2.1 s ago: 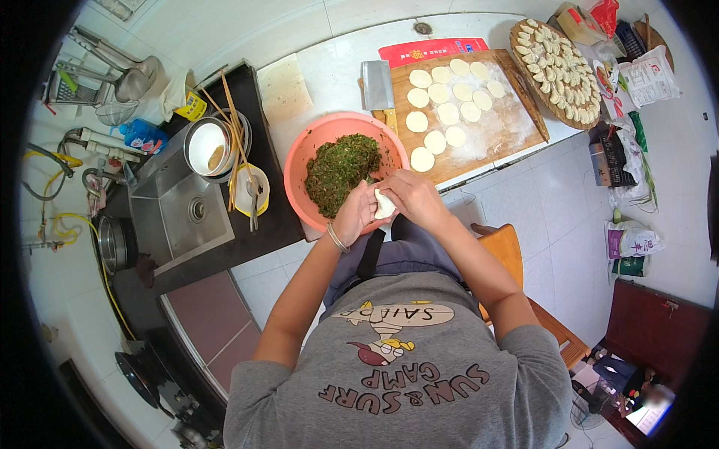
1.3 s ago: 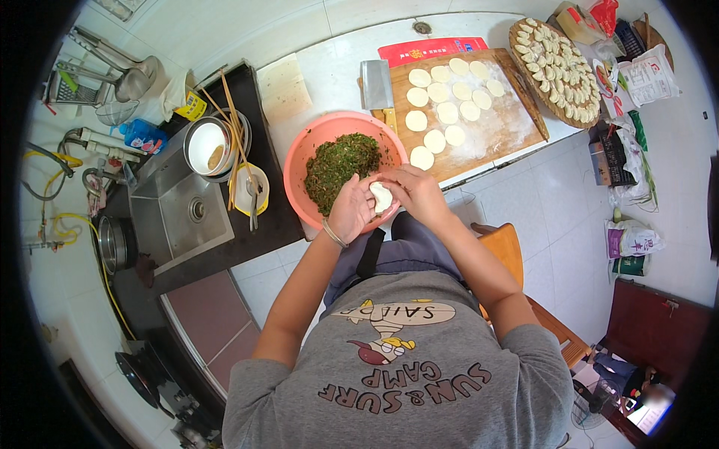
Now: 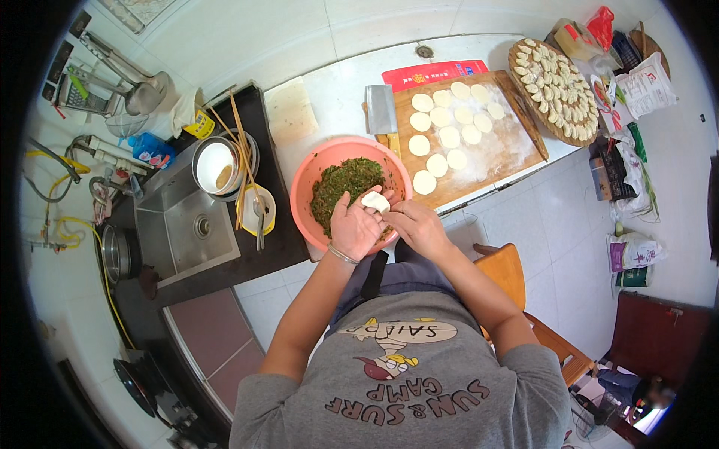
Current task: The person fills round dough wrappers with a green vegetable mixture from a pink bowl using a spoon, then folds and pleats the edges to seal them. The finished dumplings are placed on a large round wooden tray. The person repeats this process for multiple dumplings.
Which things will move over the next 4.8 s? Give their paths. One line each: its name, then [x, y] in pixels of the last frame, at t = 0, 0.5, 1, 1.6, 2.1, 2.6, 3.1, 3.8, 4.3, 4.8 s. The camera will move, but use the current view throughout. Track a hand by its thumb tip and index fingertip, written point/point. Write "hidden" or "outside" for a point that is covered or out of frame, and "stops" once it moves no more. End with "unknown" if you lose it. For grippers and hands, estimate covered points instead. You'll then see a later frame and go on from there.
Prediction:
pleated dumpling: [376, 202] [379, 201] [373, 202] [376, 204] [377, 205] [378, 206] [383, 209] [384, 213] stops
left hand: [346, 191]/[380, 186] [352, 193]/[381, 185] [347, 192]/[376, 185] [352, 196]/[378, 189] [355, 195]/[380, 190] [357, 194]/[382, 190] [367, 197]/[388, 193] [370, 196]/[392, 193] [371, 196]/[392, 196] [369, 193]/[395, 199]

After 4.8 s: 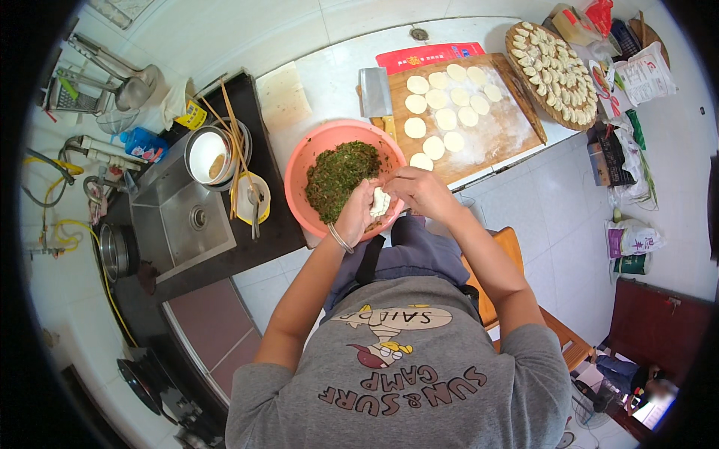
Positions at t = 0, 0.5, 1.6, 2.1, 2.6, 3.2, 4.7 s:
pleated dumpling: [380, 202] [385, 206] [383, 202] [391, 196] [445, 181] [515, 146] [572, 75]
left hand: [364, 177]/[392, 183] [370, 176]/[399, 192] [363, 174]/[394, 184] [370, 176]/[399, 181] [428, 161]/[447, 175] [499, 127]/[508, 142] [573, 79]/[565, 73]
right hand: [396, 193]/[391, 190] [395, 196]/[390, 191] [391, 189]/[389, 180] [386, 202]/[395, 184] [447, 184]/[452, 173] [527, 145]/[528, 138] [577, 78]/[579, 73]

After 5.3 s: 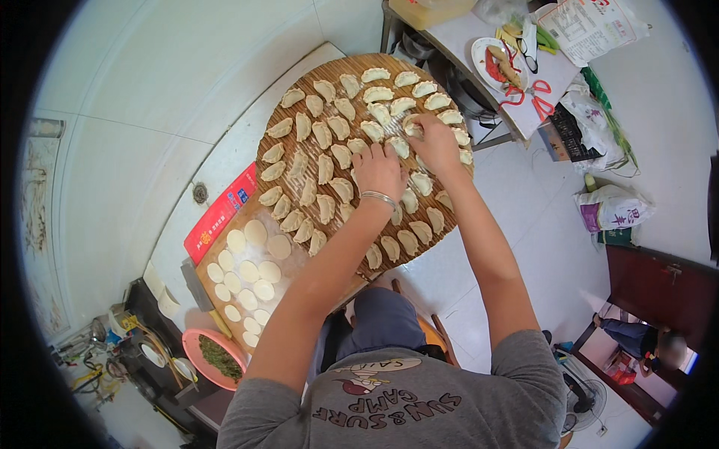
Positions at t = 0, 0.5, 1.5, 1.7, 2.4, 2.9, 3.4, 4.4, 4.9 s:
pleated dumpling: [411, 126] [404, 129] [402, 142] [402, 142] [402, 142] hidden hidden hidden hidden
round dough wrapper: [250, 339] [250, 339] [250, 339] [250, 339] [250, 339] [250, 339] [255, 343] [263, 350] [239, 385]
left hand: [402, 170]/[387, 155] [402, 166]/[396, 146] [399, 144]/[397, 126] [402, 143]/[401, 130] [382, 158]/[381, 143] [256, 281]/[248, 273] [255, 319]/[253, 317] [260, 356]/[258, 352] [236, 391]/[232, 382]
right hand: [413, 138]/[416, 122] [407, 137]/[410, 122] [424, 124]/[424, 113] [427, 145]/[429, 133] [421, 150]/[425, 137] [328, 232]/[327, 220] [288, 312]/[285, 304] [287, 337]/[288, 327] [245, 364]/[248, 359]

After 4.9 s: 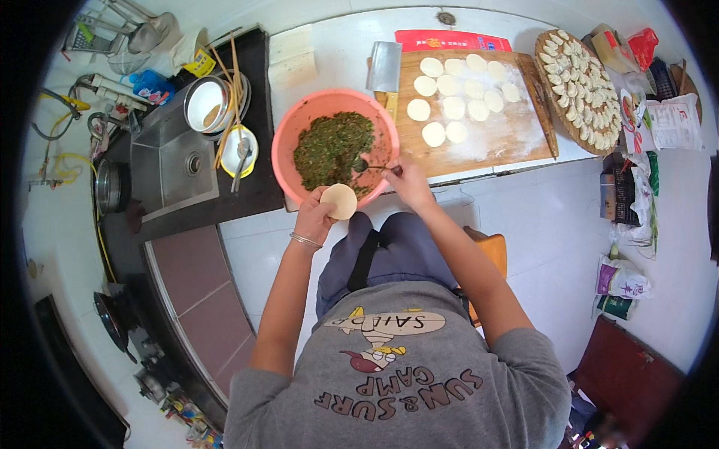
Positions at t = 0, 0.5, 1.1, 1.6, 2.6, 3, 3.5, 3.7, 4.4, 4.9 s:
round dough wrapper: [338, 202] [312, 204] [309, 198] [310, 185] [348, 180] [343, 181] [344, 180] [346, 181] [305, 180] [306, 186]
metal spoon: [373, 167] [359, 168] [361, 183] [368, 174] [374, 179] [379, 176] [371, 178] [374, 178] [362, 173] [353, 194]
left hand: [333, 204]/[336, 188] [302, 207]/[309, 189] [297, 198]/[306, 184] [293, 181]/[307, 172] [324, 161]/[354, 161] [320, 161]/[349, 162] [320, 159]/[350, 160] [320, 160]/[350, 160] [280, 170]/[301, 161] [279, 177]/[299, 169]
right hand: [382, 172]/[390, 168] [363, 171]/[361, 168] [361, 187]/[356, 187] [396, 162]/[386, 165] [414, 181]/[403, 179] [419, 179]/[409, 176] [409, 178]/[399, 175] [413, 179]/[404, 176] [368, 177]/[367, 176] [356, 198]/[355, 195]

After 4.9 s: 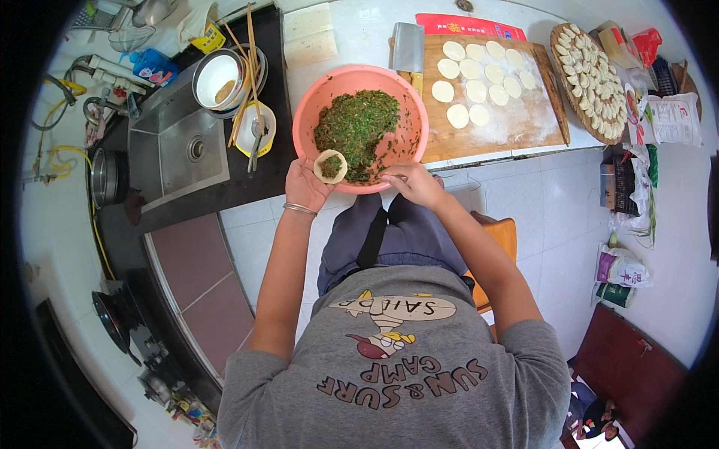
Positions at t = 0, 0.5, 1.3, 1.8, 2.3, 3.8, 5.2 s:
round dough wrapper: [330, 166] [335, 163] [375, 151] [372, 153] [378, 163] [450, 136] [529, 119]
metal spoon: [382, 174] [397, 148] [406, 150] [413, 139] [406, 153] hidden [447, 143]
left hand: [303, 155]/[324, 148] [310, 150]/[333, 145] [350, 131]/[383, 130] [347, 131]/[380, 132] [355, 139]/[389, 144] [443, 120]/[457, 122] [512, 102]/[523, 108]
right hand: [387, 178]/[385, 175] [425, 137]/[416, 143] [447, 148]/[436, 149] [456, 138]/[445, 139] [448, 139]/[438, 144] [464, 157]/[466, 150] [545, 118]/[548, 109]

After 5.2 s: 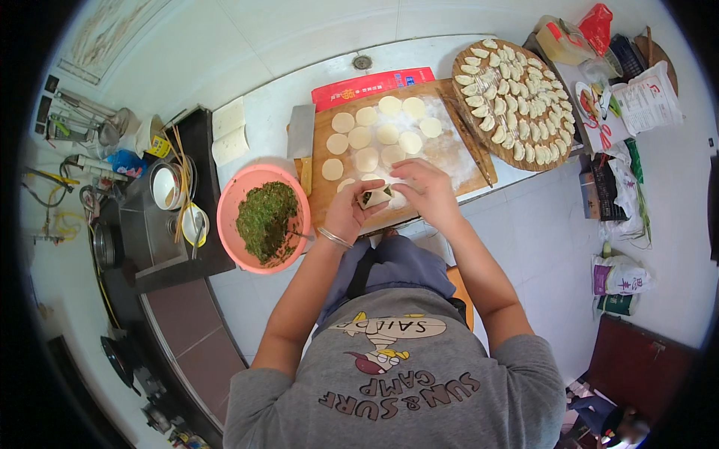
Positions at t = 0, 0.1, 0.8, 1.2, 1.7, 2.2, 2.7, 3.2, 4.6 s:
round dough wrapper: [377, 195] [378, 195] [384, 202] [386, 206] [394, 207] [397, 203] [402, 200] [407, 200] [411, 201]
left hand: [358, 182]/[379, 182] [354, 179]/[379, 179] [369, 186]/[393, 188] [381, 196]/[398, 193] [395, 207]/[405, 195] [389, 192]/[407, 190] [392, 190]/[410, 188] [398, 188]/[415, 191] [408, 192]/[419, 191]
right hand: [395, 190]/[395, 179] [401, 192]/[403, 181] [405, 206]/[408, 201] [405, 211]/[408, 208] [412, 205]/[416, 196] [414, 208]/[419, 185] [421, 204]/[425, 197] [423, 201]/[427, 191] [427, 201]/[427, 196]

